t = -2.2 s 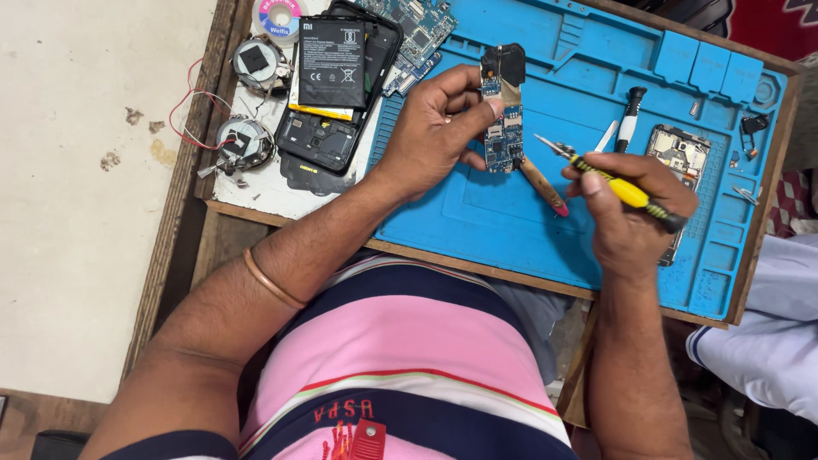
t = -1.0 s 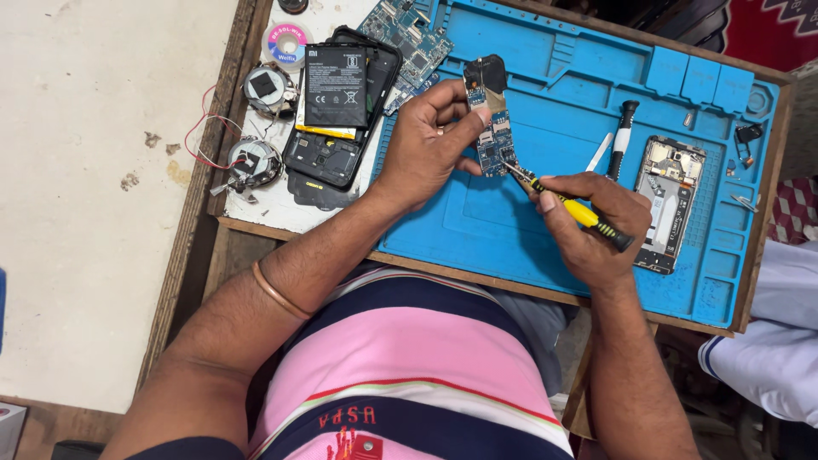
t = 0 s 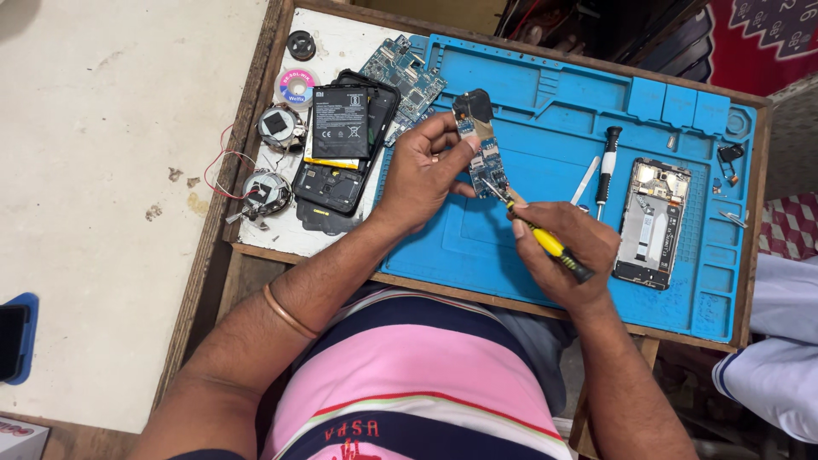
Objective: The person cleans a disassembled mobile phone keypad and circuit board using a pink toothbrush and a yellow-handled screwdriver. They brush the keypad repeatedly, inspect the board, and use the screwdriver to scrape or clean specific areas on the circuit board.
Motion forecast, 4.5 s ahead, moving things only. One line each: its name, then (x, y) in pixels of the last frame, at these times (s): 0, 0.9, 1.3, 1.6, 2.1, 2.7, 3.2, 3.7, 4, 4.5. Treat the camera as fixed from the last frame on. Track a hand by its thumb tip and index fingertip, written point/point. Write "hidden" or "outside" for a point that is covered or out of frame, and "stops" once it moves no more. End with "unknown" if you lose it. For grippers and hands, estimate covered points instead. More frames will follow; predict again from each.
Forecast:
yellow and black screwdriver: (541, 234) (566, 215) (552, 223) (554, 223) (544, 235) (563, 226) (547, 231) (545, 235) (564, 227) (542, 229)
right hand: (515, 221)/(519, 208) (539, 202)/(538, 191) (531, 208)/(531, 196) (530, 210)/(532, 198) (521, 220)/(523, 213) (538, 211)/(539, 200) (523, 216)/(525, 209) (520, 220)/(524, 214) (542, 209)/(544, 199) (526, 214)/(528, 205)

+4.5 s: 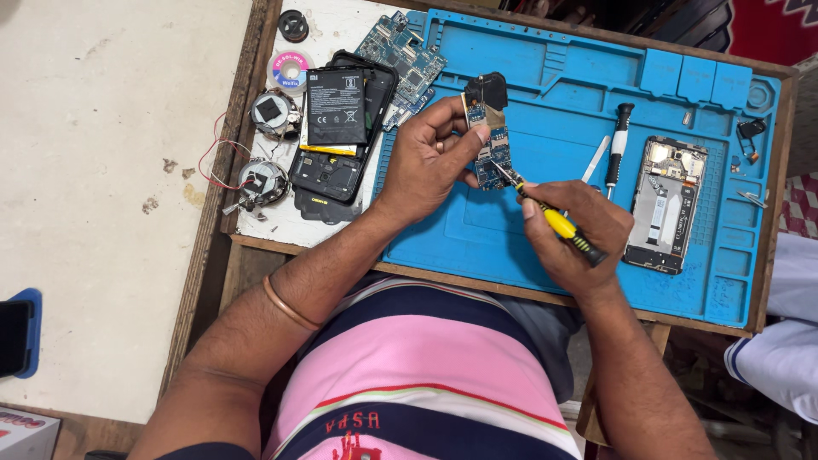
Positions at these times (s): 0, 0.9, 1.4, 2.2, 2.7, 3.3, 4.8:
yellow and black screwdriver: (550, 215) (545, 217) (566, 208) (552, 217) (542, 224) (557, 215) (555, 223)
right hand: (533, 199)/(535, 190) (523, 202)/(526, 191) (540, 191)/(541, 182) (528, 202)/(531, 193) (517, 210)/(521, 199) (537, 195)/(538, 185) (531, 206)/(535, 195)

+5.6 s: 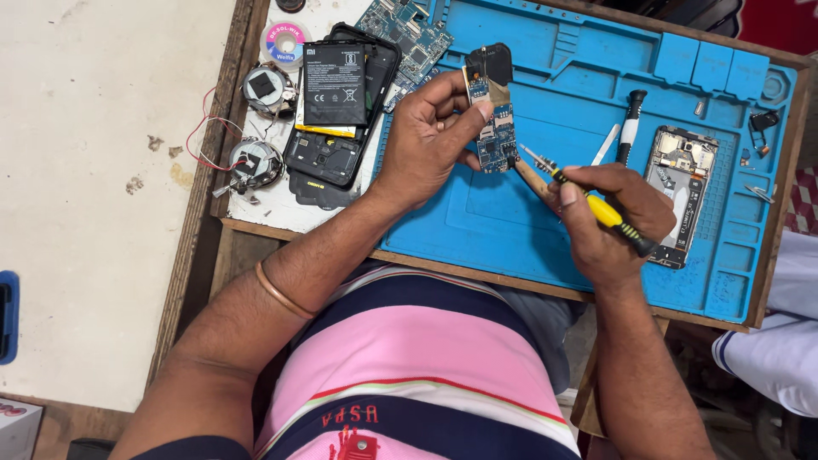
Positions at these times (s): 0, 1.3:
narrow blue phone circuit board with black end: (492, 109) (526, 178)
yellow and black screwdriver: (592, 202) (600, 170)
left hand: (488, 109)/(493, 85) (518, 181)/(547, 138)
right hand: (566, 184)/(570, 177) (572, 166)/(573, 153)

